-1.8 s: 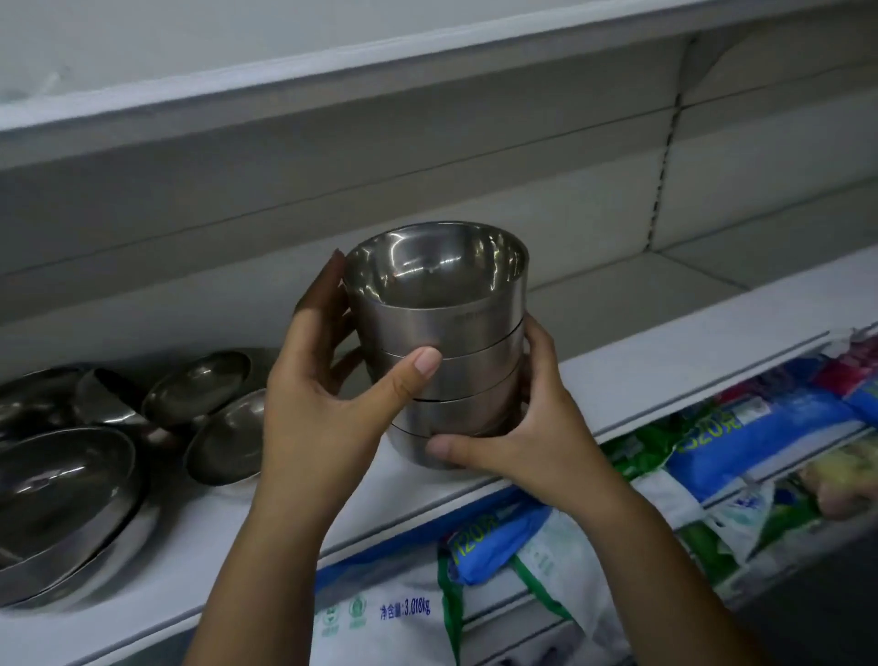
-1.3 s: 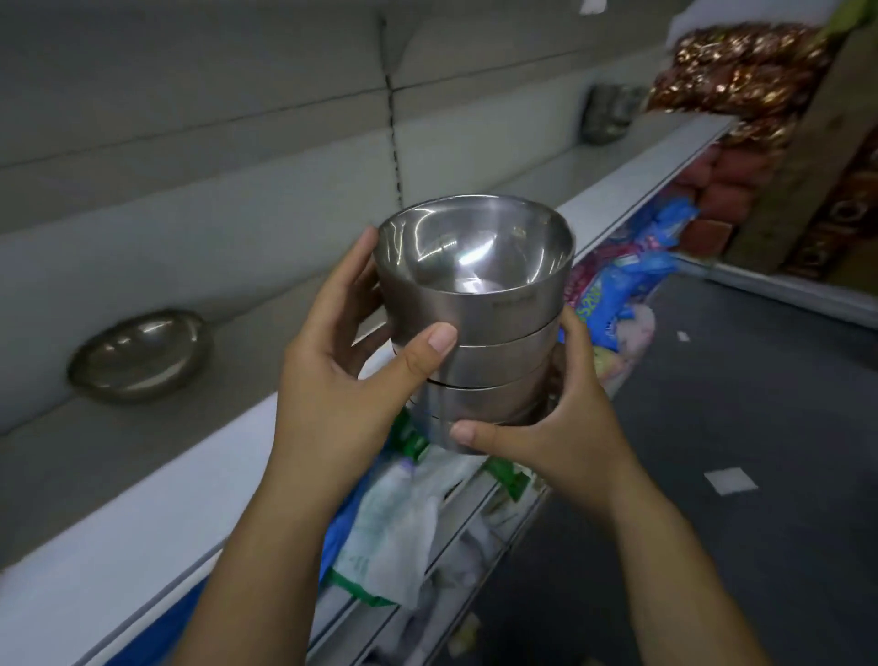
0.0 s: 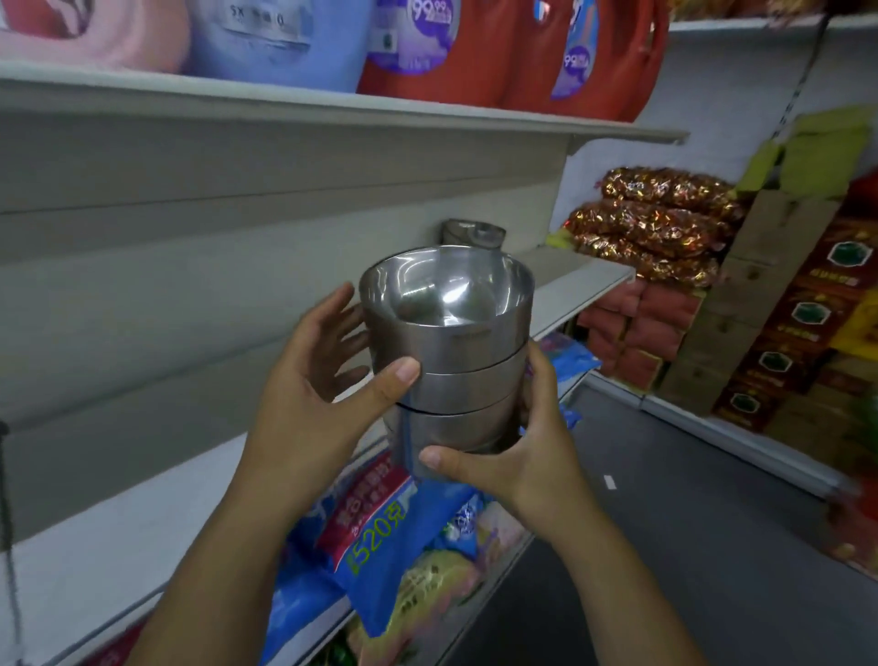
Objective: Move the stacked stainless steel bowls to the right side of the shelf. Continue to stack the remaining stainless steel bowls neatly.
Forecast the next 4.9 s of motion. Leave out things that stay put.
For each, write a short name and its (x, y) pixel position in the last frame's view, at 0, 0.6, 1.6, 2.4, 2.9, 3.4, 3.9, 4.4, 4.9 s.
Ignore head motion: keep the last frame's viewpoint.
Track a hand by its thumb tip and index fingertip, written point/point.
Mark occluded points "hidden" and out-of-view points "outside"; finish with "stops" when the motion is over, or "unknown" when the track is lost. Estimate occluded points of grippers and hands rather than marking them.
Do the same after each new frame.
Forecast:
stack of four large steel bowls: (449, 357) (367, 267) (364, 253) (375, 254) (374, 257) hidden hidden hidden hidden
left hand: (418, 367)/(361, 284) (342, 273)/(304, 235) (329, 288)/(304, 257) (332, 295)/(309, 269) (214, 378)/(179, 353) unknown
right hand: (424, 465)/(506, 327) (356, 348)/(388, 264) (364, 317)/(364, 249) (364, 309)/(393, 247) (322, 374)/(360, 313) outside unknown

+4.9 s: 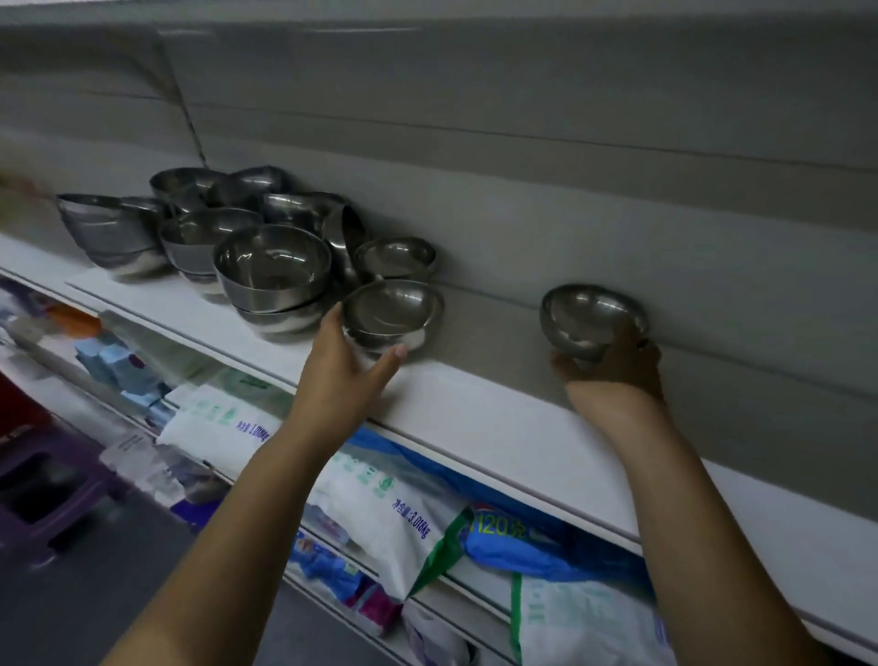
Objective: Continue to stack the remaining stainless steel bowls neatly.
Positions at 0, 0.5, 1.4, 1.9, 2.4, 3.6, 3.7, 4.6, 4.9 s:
small steel bowl: (593, 321) (558, 299) (469, 300) (516, 306) (510, 307) (472, 330) (469, 333) (485, 332) (489, 334)
small steel bowl: (392, 317) (436, 314) (447, 336) (487, 339) (480, 341) (465, 344) (462, 347) (478, 346) (485, 347)
small steel bowl: (395, 260) (395, 260) (395, 260) (404, 257) (427, 226) (467, 285) (466, 287) (483, 291) (489, 291)
small steel bowl: (344, 242) (344, 242) (344, 242) (344, 242) (344, 242) (344, 242) (344, 242) (353, 250) (368, 253)
left hand: (404, 346)/(353, 304) (399, 332)/(395, 314) (375, 266)/(392, 279) (430, 282)/(415, 282) (426, 257)/(432, 265) (391, 295)/(391, 273) (355, 292)/(354, 283) (395, 255)/(391, 243) (398, 259)/(397, 258)
right hand: (554, 350)/(615, 316) (539, 323)/(572, 306) (421, 333)/(487, 285) (462, 341)/(529, 296) (467, 348)/(545, 283) (460, 321)/(517, 285) (458, 323)/(513, 287) (432, 336)/(532, 284) (447, 341)/(541, 285)

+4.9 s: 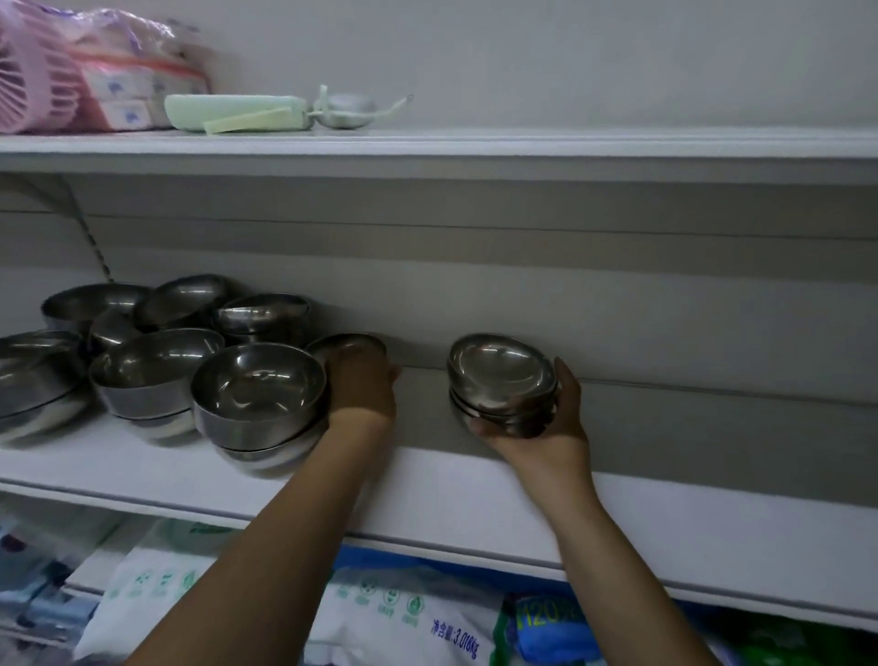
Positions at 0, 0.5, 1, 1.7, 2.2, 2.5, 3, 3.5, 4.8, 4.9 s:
small steel bowl: (499, 413) (493, 413) (490, 414) (447, 416) (387, 386) (373, 383) (370, 382) (364, 383) (367, 387) (372, 380)
small steel bowl: (499, 427) (491, 426) (482, 428) (442, 430) (381, 401) (367, 397) (365, 397) (360, 396) (362, 402) (367, 396)
small steel bowl: (501, 373) (498, 373) (496, 401) (451, 402) (389, 373) (376, 369) (373, 368) (366, 371) (374, 369) (380, 361)
small steel bowl: (346, 352) (394, 318) (485, 365) (446, 358) (378, 337) (363, 334) (360, 332) (354, 332) (363, 344) (371, 336)
small steel bowl: (263, 313) (263, 313) (263, 313) (263, 313) (263, 313) (263, 313) (263, 313) (262, 314) (388, 311) (395, 301)
left hand: (386, 354)/(380, 351) (394, 340)/(402, 338) (459, 364)/(468, 360) (420, 380)/(421, 336) (221, 317)/(222, 315) (161, 359)/(160, 348) (212, 314)/(213, 310) (253, 299)/(243, 312) (378, 346)/(377, 276) (387, 338)/(385, 258)
right hand: (474, 432)/(547, 359) (473, 434)/(541, 361) (482, 436)/(535, 364) (447, 417)/(500, 364) (372, 384)/(423, 346) (364, 379)/(410, 334) (365, 381)/(407, 334) (358, 381)/(403, 331) (369, 391)/(395, 341) (375, 387)/(405, 340)

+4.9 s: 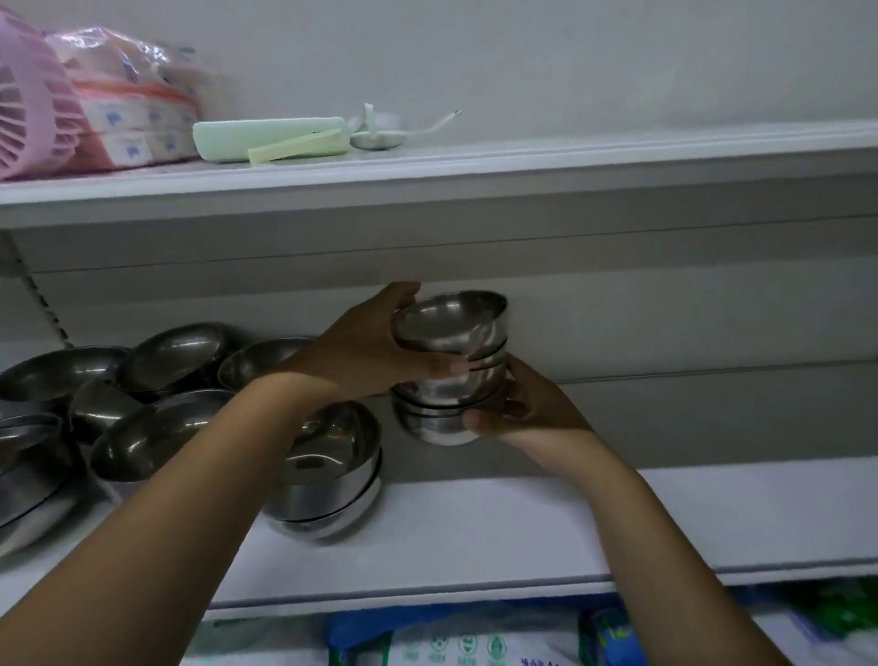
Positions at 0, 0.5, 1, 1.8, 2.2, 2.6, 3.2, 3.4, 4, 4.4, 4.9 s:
small steel bowl: (444, 413) (744, 480) outside hidden outside outside outside outside outside outside outside
small steel bowl: (443, 431) (731, 499) outside hidden outside outside outside outside outside outside outside
small steel bowl: (450, 391) (748, 444) outside hidden outside outside outside outside outside outside outside
small steel bowl: (454, 365) (754, 405) outside hidden hidden outside outside outside outside outside outside
small steel bowl: (450, 324) (755, 355) outside hidden hidden hidden outside outside outside outside outside
left hand: (466, 365)/(429, 280) (832, 413)/(692, 284) outside unknown
right hand: (456, 420)/(463, 364) (772, 497)/(775, 406) outside unknown

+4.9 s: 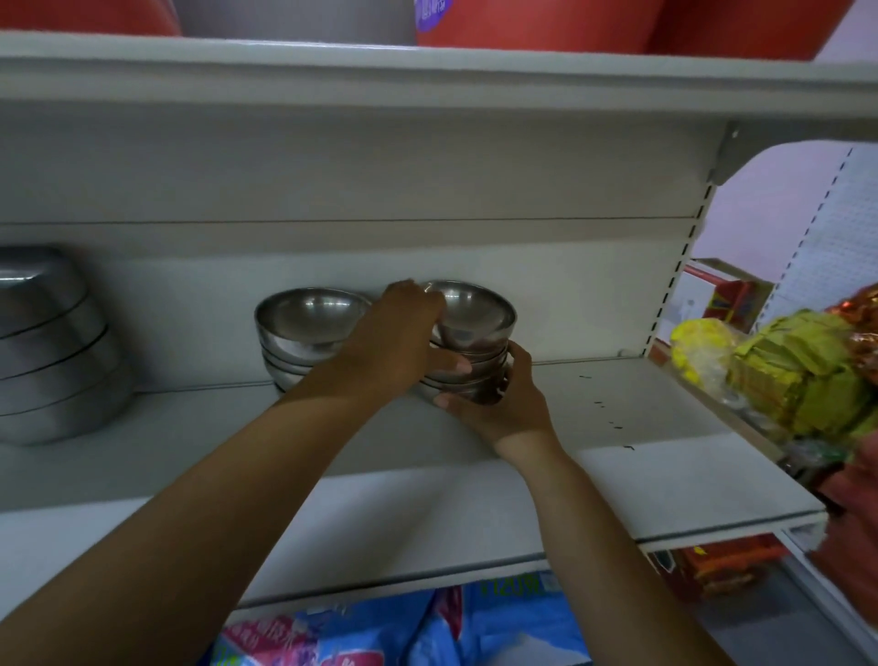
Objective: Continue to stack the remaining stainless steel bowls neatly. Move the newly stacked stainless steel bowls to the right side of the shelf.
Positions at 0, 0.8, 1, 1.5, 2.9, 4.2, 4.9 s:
small steel bowl: (464, 390) (445, 385) (445, 385) hidden hidden hidden hidden
small steel bowl: (468, 379) (447, 370) (447, 370) hidden hidden hidden hidden
small steel bowl: (469, 360) (448, 353) (448, 353) hidden hidden hidden hidden
left hand: (468, 369)/(444, 334) (294, 451)/(269, 367) (96, 518)/(78, 438) outside unknown
right hand: (438, 398)/(495, 338) (394, 438)/(447, 377) (255, 474)/(316, 407) outside unknown

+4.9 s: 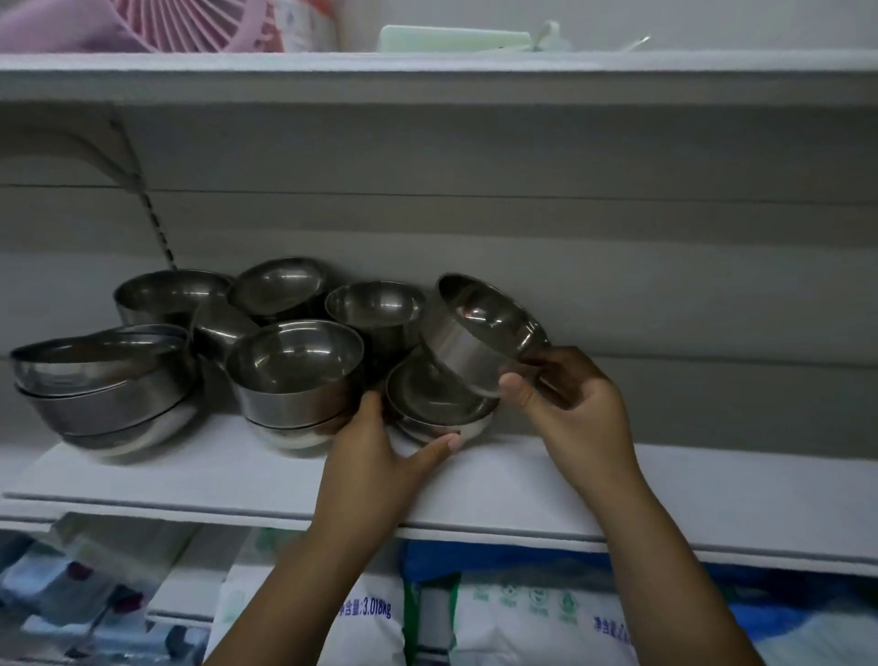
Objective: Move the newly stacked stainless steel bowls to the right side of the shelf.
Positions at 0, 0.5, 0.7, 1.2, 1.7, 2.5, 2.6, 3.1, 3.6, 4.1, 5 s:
large steel bowl: (483, 334) (583, 336) (577, 339) (521, 374) (443, 413) (460, 434) (460, 434) (476, 457) (510, 447) stops
small steel bowl: (439, 401) (489, 354) (526, 341) (526, 341) (526, 341) (526, 341) (526, 341) (526, 341) (526, 341) (526, 341) hidden
large steel bowl: (295, 372) (295, 372) (295, 372) (295, 372) (295, 372) (396, 337) (412, 359) (448, 380) (493, 379) (492, 377) (493, 397)
large steel bowl: (376, 313) (376, 313) (376, 313) (376, 313) (376, 313) (376, 313) (376, 313) (376, 313) (376, 313) (380, 315) (477, 322)
left hand: (459, 439)/(406, 386) (490, 392)/(466, 354) (471, 405)/(450, 357) (402, 388)/(403, 397) (334, 402)/(266, 368) (407, 398)/(362, 371) (431, 409)/(384, 377) (447, 426)/(385, 374) (385, 336)/(366, 323) (378, 337)/(371, 335) (450, 358)/(445, 338)
right hand: (504, 381)/(516, 363) (585, 383)/(605, 364) (585, 390)/(603, 367) (550, 419)/(554, 381) (463, 467)/(466, 413) (520, 395)/(495, 360) (524, 391)/(495, 361) (510, 408)/(512, 342) (488, 447)/(545, 335) (482, 439)/(555, 336) (491, 438)/(548, 327)

